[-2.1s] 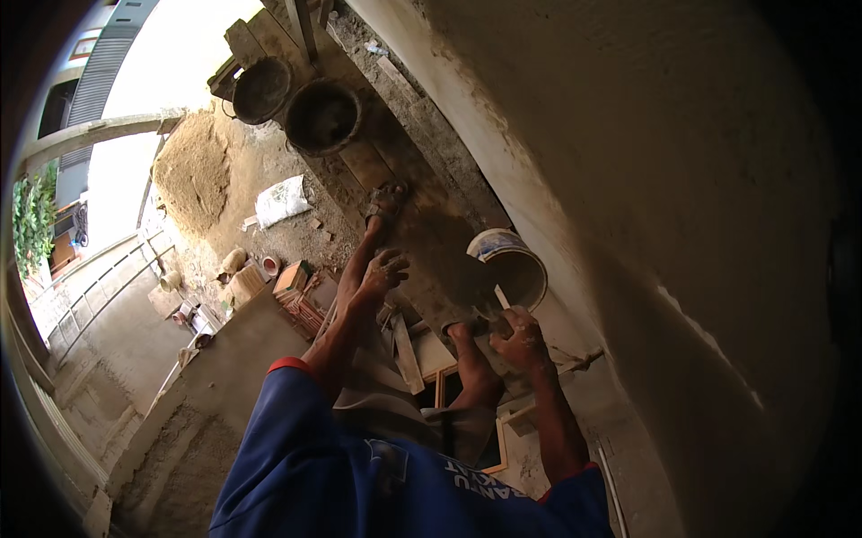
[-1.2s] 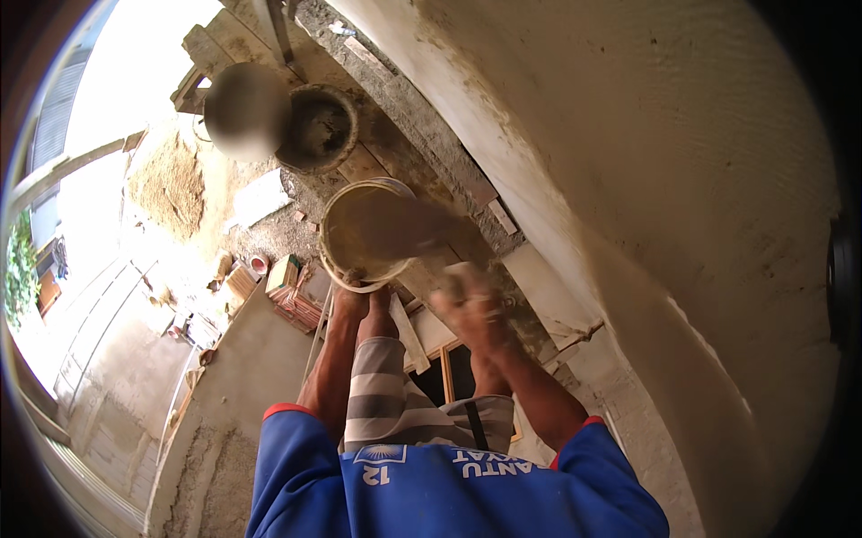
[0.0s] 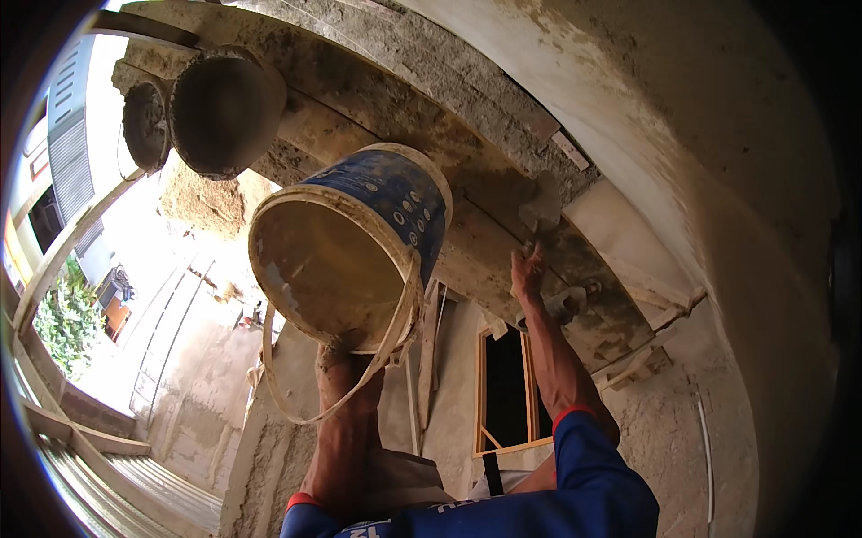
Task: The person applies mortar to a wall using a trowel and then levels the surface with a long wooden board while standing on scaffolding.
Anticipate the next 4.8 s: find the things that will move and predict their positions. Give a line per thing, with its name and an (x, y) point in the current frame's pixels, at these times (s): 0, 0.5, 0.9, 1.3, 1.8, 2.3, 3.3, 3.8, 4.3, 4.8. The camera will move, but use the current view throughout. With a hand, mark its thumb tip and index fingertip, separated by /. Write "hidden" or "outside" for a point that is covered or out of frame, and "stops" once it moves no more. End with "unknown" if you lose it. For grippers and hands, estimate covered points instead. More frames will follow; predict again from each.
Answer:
pointed trowel with wooden handle: (539, 219) (505, 202) (491, 191) (509, 177) (440, 124) (408, 98) (244, 56) (210, 37) (218, 26) (208, 37)
blue and white plastic pail: (350, 249) (352, 247) (353, 250) (358, 245) (347, 248) (356, 250) (378, 206) (356, 165) (371, 139) (357, 131)
left hand: (337, 326)/(355, 301) (340, 329)/(361, 302) (340, 324)/(356, 300) (343, 315)/(355, 296) (312, 317)/(331, 298) (296, 308)/(328, 296) (279, 298)/(294, 285) (261, 241)/(270, 223) (296, 217)/(302, 198) (241, 201)/(255, 177)
right hand: (516, 252)/(536, 238) (499, 242)/(512, 229) (512, 222)/(514, 201) (497, 210)/(509, 200) (436, 163)/(454, 144) (419, 129)/(437, 105) (272, 116)/(278, 80) (200, 155)/(254, 101) (227, 118)/(252, 73) (209, 112)/(237, 71)

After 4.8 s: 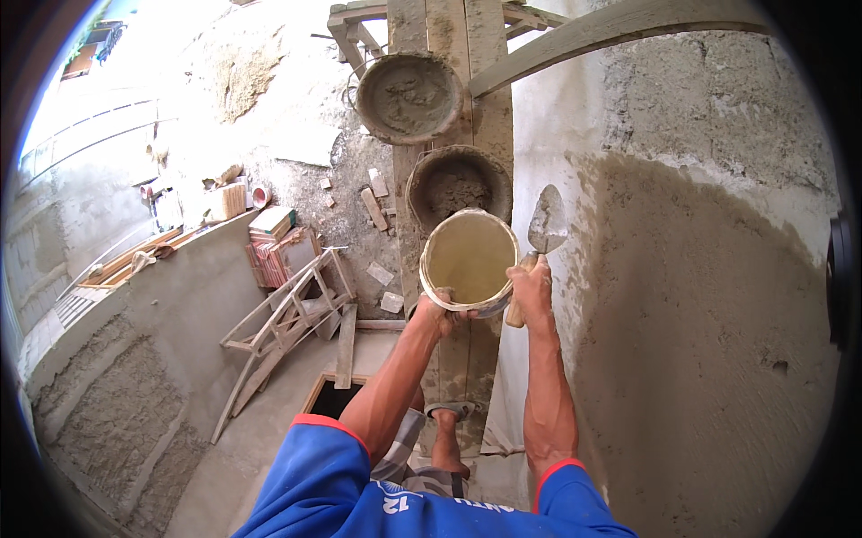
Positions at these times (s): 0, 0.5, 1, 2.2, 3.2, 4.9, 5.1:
pointed trowel with wooden handle: (544, 235) (544, 241) (544, 252) (536, 428) (451, 478) (473, 209) (474, 224)
blue and white plastic pail: (470, 262) (476, 269) (475, 276) (476, 345) (453, 461) hidden hidden
left hand: (453, 284)/(467, 282) (452, 288)/(466, 285) (453, 297)/(462, 296) (477, 402)/(489, 370) (445, 381)/(450, 363) (520, 372)/(517, 353) (524, 372)/(522, 353)
right hand: (512, 268)/(528, 261) (514, 273)/(526, 266) (514, 283)/(525, 275) (501, 458)/(506, 449) (442, 493)/(441, 491) (477, 230)/(476, 229) (483, 242)/(484, 231)

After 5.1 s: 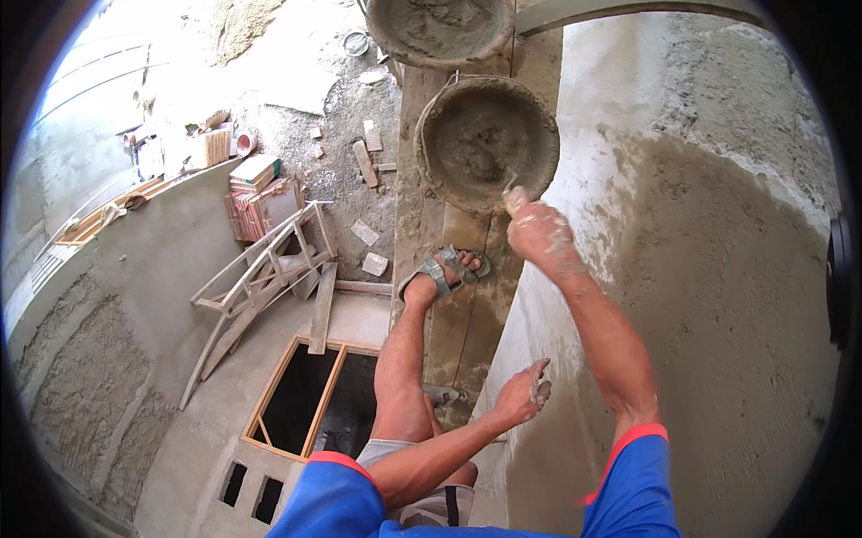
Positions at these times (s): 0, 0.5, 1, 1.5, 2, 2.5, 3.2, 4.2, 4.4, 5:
pointed trowel with wooden handle: (509, 186) (513, 124) (499, 140) (527, 163) (532, 133) (506, 163) (536, 172) (518, 194) (502, 175) (502, 191)
mortar-caked black bucket with wire handle: (486, 143) (486, 143) (486, 143) (486, 143) (506, 163) (496, 160) (481, 168) (483, 167) (487, 164) (480, 168)
left hand: (546, 384)/(544, 358) (545, 378)/(541, 356) (555, 362)/(550, 340) (546, 333)/(534, 311) (475, 223)/(467, 213) (461, 198)/(457, 192) (453, 204)/(445, 197) stops
right hand: (519, 212)/(521, 197) (529, 164)/(529, 156) (517, 187)/(521, 157) (531, 202)/(536, 190) (560, 167)/(560, 164) (543, 205)/(535, 180) (551, 196)/(556, 195) (532, 228)/(531, 212) (518, 204)/(519, 188) (536, 222)/(534, 216)

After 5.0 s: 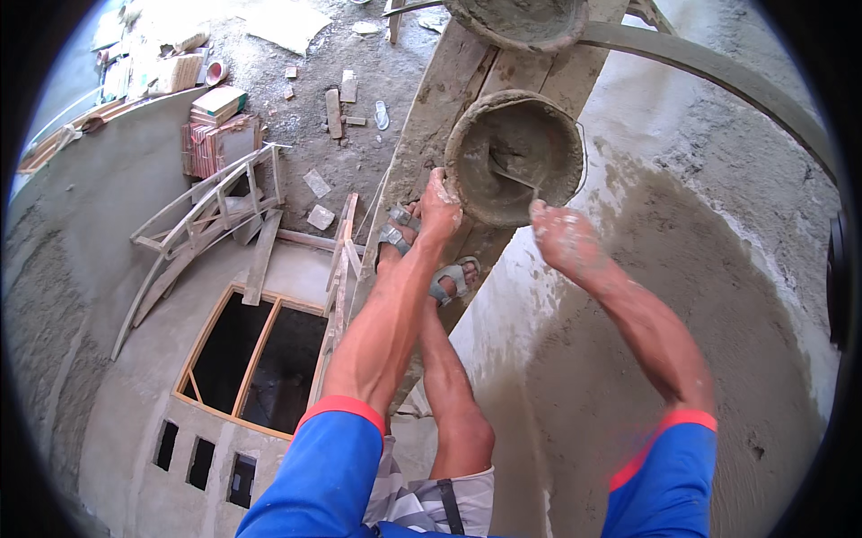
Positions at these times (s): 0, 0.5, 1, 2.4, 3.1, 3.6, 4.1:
pointed trowel with wooden handle: (525, 184) (547, 159) (508, 191) (556, 145) (538, 191) (504, 184) (532, 181)
left hand: (457, 183)/(450, 172) (461, 181)/(454, 170) (461, 190)/(456, 173) (457, 181)/(453, 174) (466, 192)/(459, 179) (455, 186)/(453, 176) (477, 207)/(450, 180)
right hand: (551, 225)/(550, 218) (557, 179)/(557, 176) (509, 211)/(501, 199) (572, 197)/(574, 190) (553, 217)/(549, 211) (505, 226)/(504, 201) (526, 216)/(531, 206)

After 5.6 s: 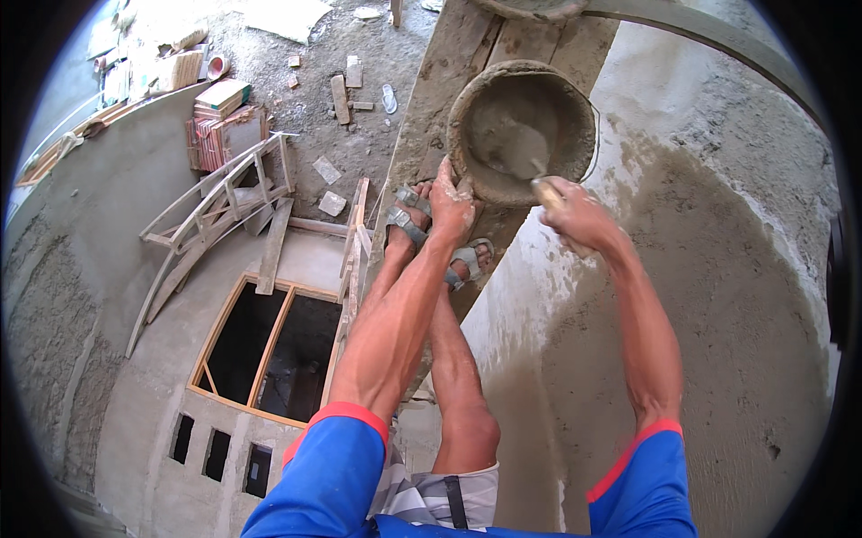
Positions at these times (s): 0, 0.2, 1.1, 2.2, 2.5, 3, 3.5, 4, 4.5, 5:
pointed trowel with wooden handle: (535, 168) (554, 152) (529, 152) (633, 221) (571, 245) (567, 241) (578, 139) (578, 144) outside outside
mortar-caked black bucket with wire handle: (521, 132) (535, 133) (526, 131) (530, 132) (542, 140) (563, 149) (541, 141) (523, 133) (530, 135) (530, 135)
left hand: (478, 179)/(462, 155) (483, 178)/(465, 153) (475, 176)/(460, 150) (565, 195)/(562, 182) (543, 203)/(549, 195) (571, 201)/(568, 181) (480, 188)/(482, 184) (474, 204)/(455, 195) (564, 309)/(555, 278) (569, 313)/(565, 275)
right hand: (549, 216)/(545, 194) (560, 184)/(557, 166) (534, 193)/(535, 189) (608, 262)/(616, 250) (545, 271)/(548, 267) (539, 264)/(539, 258) (553, 172)/(557, 168) (585, 210)/(593, 194) outside outside

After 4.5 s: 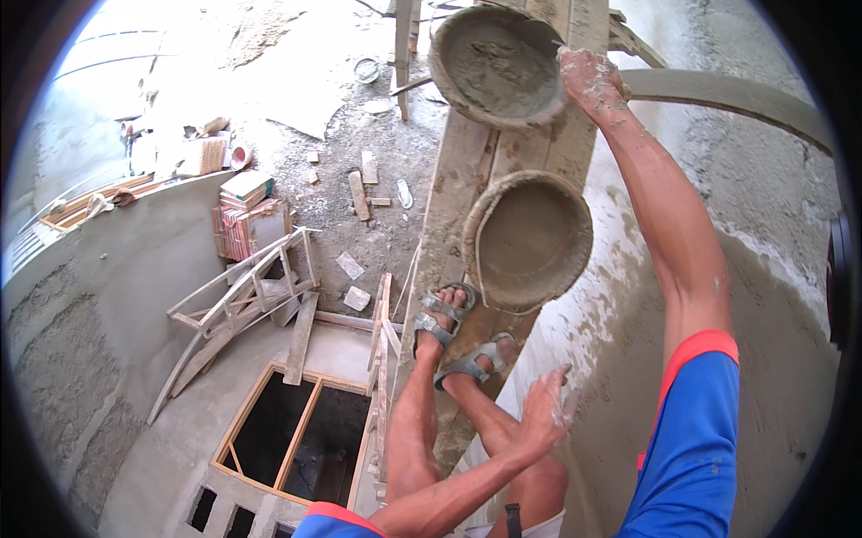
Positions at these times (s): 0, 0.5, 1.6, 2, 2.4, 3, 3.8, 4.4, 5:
pointed trowel with wooden handle: (556, 46) (521, 84) (522, 93) (574, 226) (547, 247) (517, 243) (527, 254) (526, 192) (553, 253)
mortar-caked black bucket with wire handle: (528, 241) (528, 241) (528, 241) (528, 241) (528, 241) (528, 241) (518, 231) (504, 224) (514, 258)
left hand: (573, 390)/(561, 364) (576, 394)/(568, 362) (566, 388)/(558, 361) (561, 397)/(552, 376) (560, 401)/(551, 381) (558, 381)/(542, 365) (488, 281)/(478, 262) (484, 267)/(475, 255) (472, 292)/(467, 271)
right hand: (571, 67)/(571, 63) (538, 89)/(538, 84) (555, 133)/(550, 118) (609, 283)/(603, 253) (565, 289)/(563, 264) (537, 289)/(535, 282) (541, 280)/(535, 271) (543, 222)/(542, 224) (581, 299)/(572, 274)

